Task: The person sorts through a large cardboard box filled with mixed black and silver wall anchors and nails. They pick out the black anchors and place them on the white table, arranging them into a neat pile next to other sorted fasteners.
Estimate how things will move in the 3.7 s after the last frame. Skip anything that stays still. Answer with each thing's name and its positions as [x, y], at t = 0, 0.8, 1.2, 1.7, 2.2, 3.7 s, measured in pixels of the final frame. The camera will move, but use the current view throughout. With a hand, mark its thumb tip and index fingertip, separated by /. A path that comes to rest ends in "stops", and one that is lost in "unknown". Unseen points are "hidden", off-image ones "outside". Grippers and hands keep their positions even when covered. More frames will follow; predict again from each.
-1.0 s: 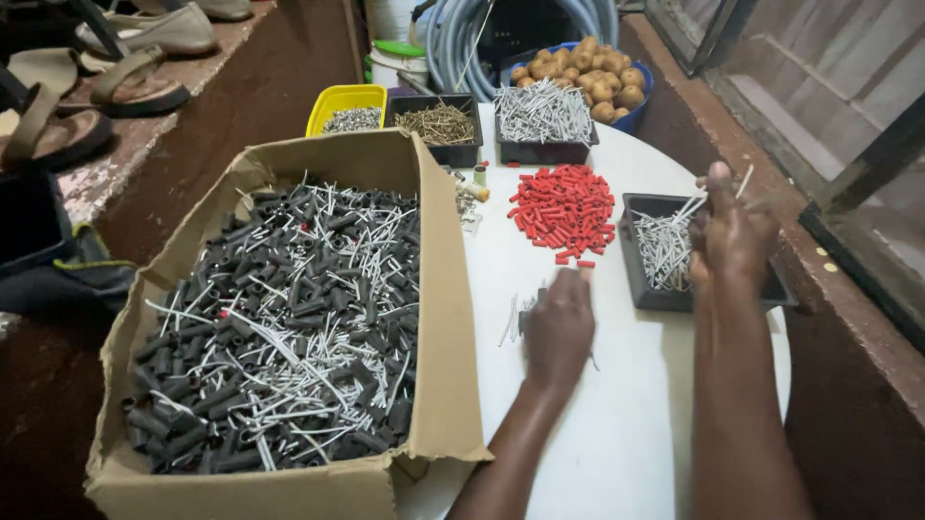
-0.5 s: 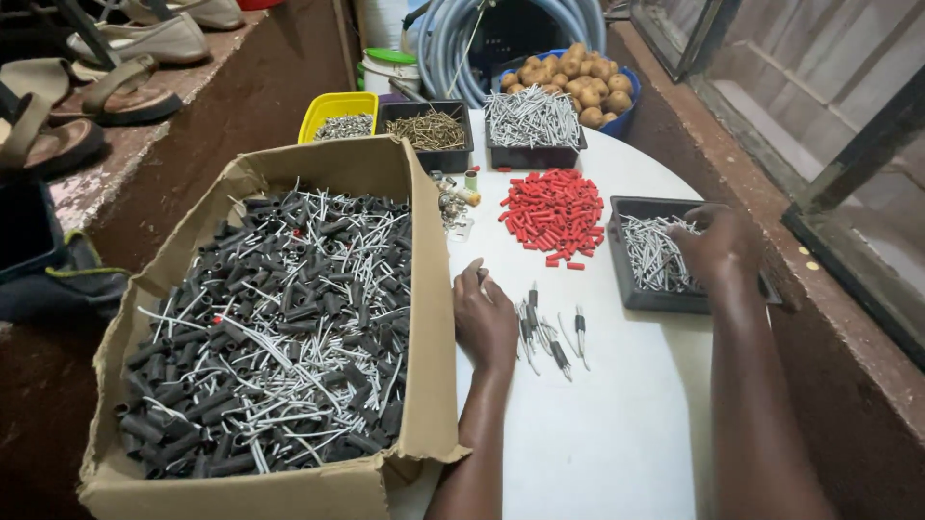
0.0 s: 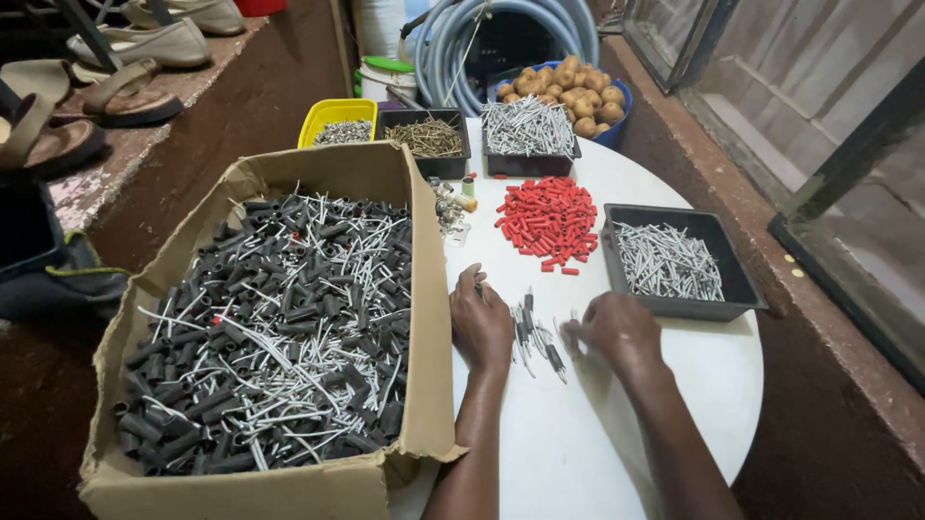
black sleeve anchor with silver pins: [574, 332] [553, 291] [574, 275] [579, 278] [585, 287] hidden
left hand: [485, 291]/[482, 269] [565, 284]/[559, 293] [559, 272]/[569, 311] [577, 286]/[572, 306] [579, 275]/[582, 306] [518, 270]/[518, 281]
right hand: [564, 323]/[588, 325] [565, 266]/[563, 283] [584, 253]/[580, 273] [597, 245]/[586, 260] [611, 245]/[595, 258] [523, 283]/[522, 273]

